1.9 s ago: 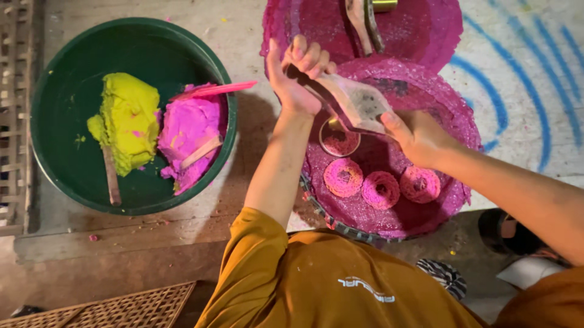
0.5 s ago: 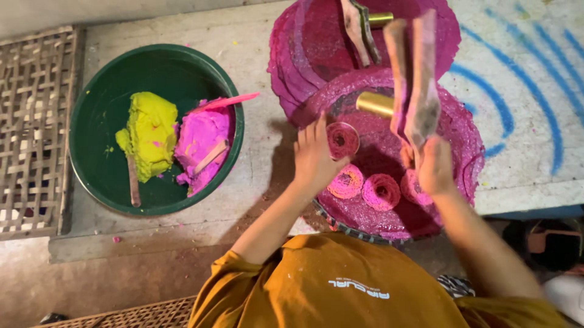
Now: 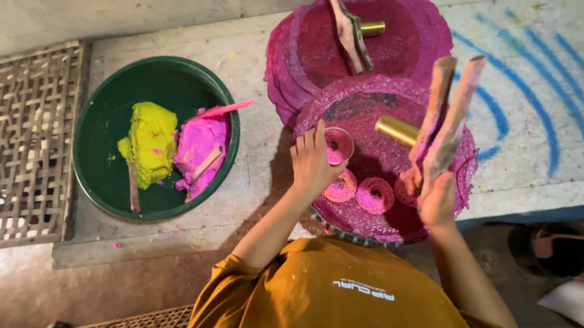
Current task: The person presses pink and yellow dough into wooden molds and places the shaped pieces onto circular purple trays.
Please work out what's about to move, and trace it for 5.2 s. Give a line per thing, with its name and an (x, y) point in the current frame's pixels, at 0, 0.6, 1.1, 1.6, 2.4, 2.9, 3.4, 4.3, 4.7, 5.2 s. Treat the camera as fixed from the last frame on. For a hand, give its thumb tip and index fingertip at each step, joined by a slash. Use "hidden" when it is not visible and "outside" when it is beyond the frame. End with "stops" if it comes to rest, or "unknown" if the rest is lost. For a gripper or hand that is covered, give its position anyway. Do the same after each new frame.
wooden dough press with brass nozzle: (436, 137) (401, 173) (317, 319) (150, 254) (125, 178) (120, 185) (82, 182) (145, 187) (124, 188) (163, 183)
thin ring mold: (335, 146) (363, 107) stops
long wooden spatula: (207, 162) (207, 162) (207, 162) (207, 162) (212, 127) (207, 158) (202, 188) (170, 180) (152, 192) (158, 190)
left hand: (344, 165)/(318, 122) (392, 209)/(415, 171) (296, 291)/(315, 276) (121, 302)/(159, 266) (146, 185)/(129, 179) (139, 186)/(113, 184) (105, 182)/(74, 174) (169, 188)/(159, 173) (125, 188)/(135, 173) (177, 190)/(163, 174)
right hand: (456, 178)/(416, 170) (413, 230)/(434, 209) outside/(342, 295) (232, 154)/(224, 154) (211, 149)/(202, 144) (236, 165)/(240, 164) (217, 186)/(205, 184) (177, 195)/(162, 184) (167, 206)/(153, 196) (149, 215)/(147, 205)

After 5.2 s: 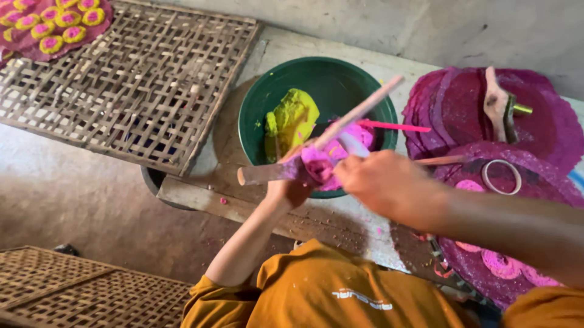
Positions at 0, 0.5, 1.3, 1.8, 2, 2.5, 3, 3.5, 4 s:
wooden dough press with brass nozzle: (312, 157) (288, 128) (278, 104) (420, 187) (440, 190) (442, 175) (548, 253) (506, 263) (546, 263)
long wooden spatula: (401, 164) (335, 184) (352, 166) (349, 168) stops
round purple mesh tray: (511, 219) (511, 219) (511, 219) (511, 219) (511, 219) (511, 219) (511, 219) (511, 219) (469, 232)
left hand: (320, 169)/(317, 150) (294, 134)/(283, 110) (287, 137)/(281, 116) (402, 223)/(412, 205) (416, 220)/(424, 212) (427, 210)/(430, 204) (485, 260)/(503, 252) (496, 280)/(514, 257) (449, 158)/(441, 138)
right hand: (350, 179)/(348, 170) (342, 194)/(335, 174) (374, 176)/(360, 149) outside (547, 248)/(570, 251) (519, 283)/(535, 276) outside (511, 279)/(552, 245) (529, 325)/(498, 288)

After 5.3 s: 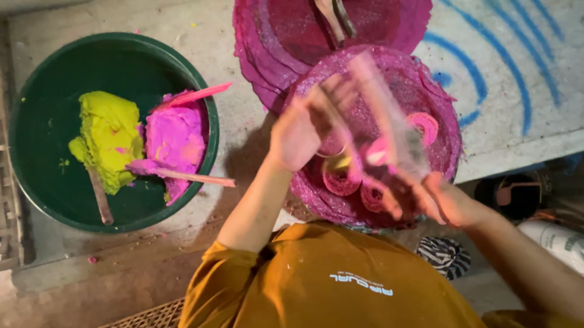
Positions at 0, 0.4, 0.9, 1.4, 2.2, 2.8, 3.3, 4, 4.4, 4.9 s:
wooden dough press with brass nozzle: (383, 146) (372, 124) (333, 110) (331, 101) (358, 91) (377, 92) (367, 88) outside outside (147, 276)
left hand: (300, 103)/(332, 80) (288, 98)/(297, 61) (254, 67)/(262, 60) (257, 56)/(273, 50) (268, 19)/(304, 25) (328, 14)/(335, 34) (324, 9)/(333, 30) outside/(326, 318) outside (172, 301)/(185, 277)
right hand: (435, 178)/(378, 174) (421, 130)/(403, 143) (372, 118)/(382, 161) (369, 119)/(379, 143) (402, 107)/(396, 145) (411, 106)/(408, 137) (398, 101)/(398, 118) outside outside (171, 231)/(135, 238)

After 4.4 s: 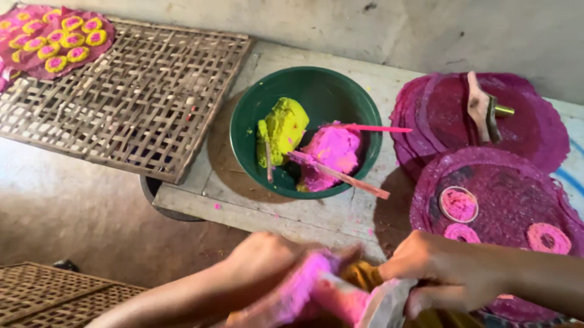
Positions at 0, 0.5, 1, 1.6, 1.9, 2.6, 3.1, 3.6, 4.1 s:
wooden dough press with brass nozzle: (333, 293) (299, 189) (301, 189) (287, 172) (294, 189) (253, 184) (216, 177) (216, 172) (214, 137)
left hand: (296, 273)/(311, 255) (288, 223)/(303, 214) (287, 221)/(290, 218) (283, 198)/(290, 184) (292, 184)/(286, 157) (253, 178)/(245, 161) (239, 191)/(235, 180) (241, 186)/(245, 171) (235, 149)/(233, 146)
right hand: (416, 314)/(416, 292) (353, 161)/(344, 148) (342, 192)/(331, 195) (362, 186)/(340, 180) (377, 181)/(390, 184) (345, 210)/(337, 201) (411, 167)/(411, 161) (402, 173)/(401, 158) (429, 187)/(425, 170)

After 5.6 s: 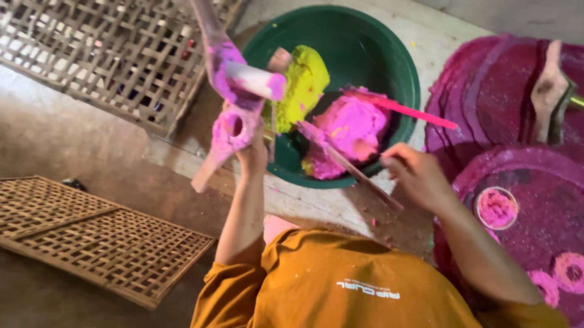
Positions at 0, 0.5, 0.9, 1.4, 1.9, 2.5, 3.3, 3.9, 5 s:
wooden dough press with brass nozzle: (235, 105) (219, 89) (260, 108) (236, 96) (199, 116) (194, 129) (179, 132) (192, 142) (189, 139)
thin bamboo skewer: hidden hidden hidden hidden hidden hidden (243, 170) (233, 186) (169, 158)
left hand: (259, 124)/(254, 119) (239, 114)/(235, 102) (271, 121)/(266, 110) (240, 98)/(248, 92) (211, 128)/(216, 124) (189, 121)/(181, 103) (185, 129)/(169, 98) (192, 137)/(178, 107) (187, 133)/(176, 103)
right hand: (385, 163)/(385, 158) (408, 146)/(423, 126) (432, 156)/(441, 145) (344, 191)/(348, 167) (412, 131)/(409, 126) (241, 168)/(237, 151) (244, 202)/(231, 191) (243, 201)/(240, 191) (169, 155)/(161, 149)

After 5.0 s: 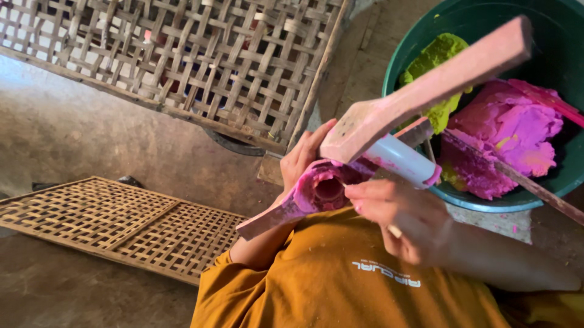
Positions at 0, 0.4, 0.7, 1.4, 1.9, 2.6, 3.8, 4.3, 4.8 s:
wooden dough press with brass nozzle: (345, 164) (343, 163) (342, 163) (343, 163) (342, 164) (342, 163) (348, 162) (288, 90) (307, 90)
thin bamboo skewer: (376, 213) (376, 222) (379, 210) (377, 216) (376, 219) (376, 218) (382, 234) (421, 147) (423, 155)
left hand: (336, 154)/(327, 121) (334, 151)/(324, 119) (332, 149)/(326, 116) (334, 149)/(326, 116) (334, 150)/(323, 117) (332, 148)/(325, 115) (338, 149)/(328, 119) (294, 132)/(324, 85) (315, 133)/(347, 91)
right hand: (370, 207)/(363, 202) (371, 204)/(366, 205) (368, 202)/(364, 200) (368, 204)/(365, 202) (370, 207)/(365, 205) (373, 208)/(366, 207) (374, 221)/(367, 219) (479, 140)/(479, 137) (470, 149)/(476, 142)

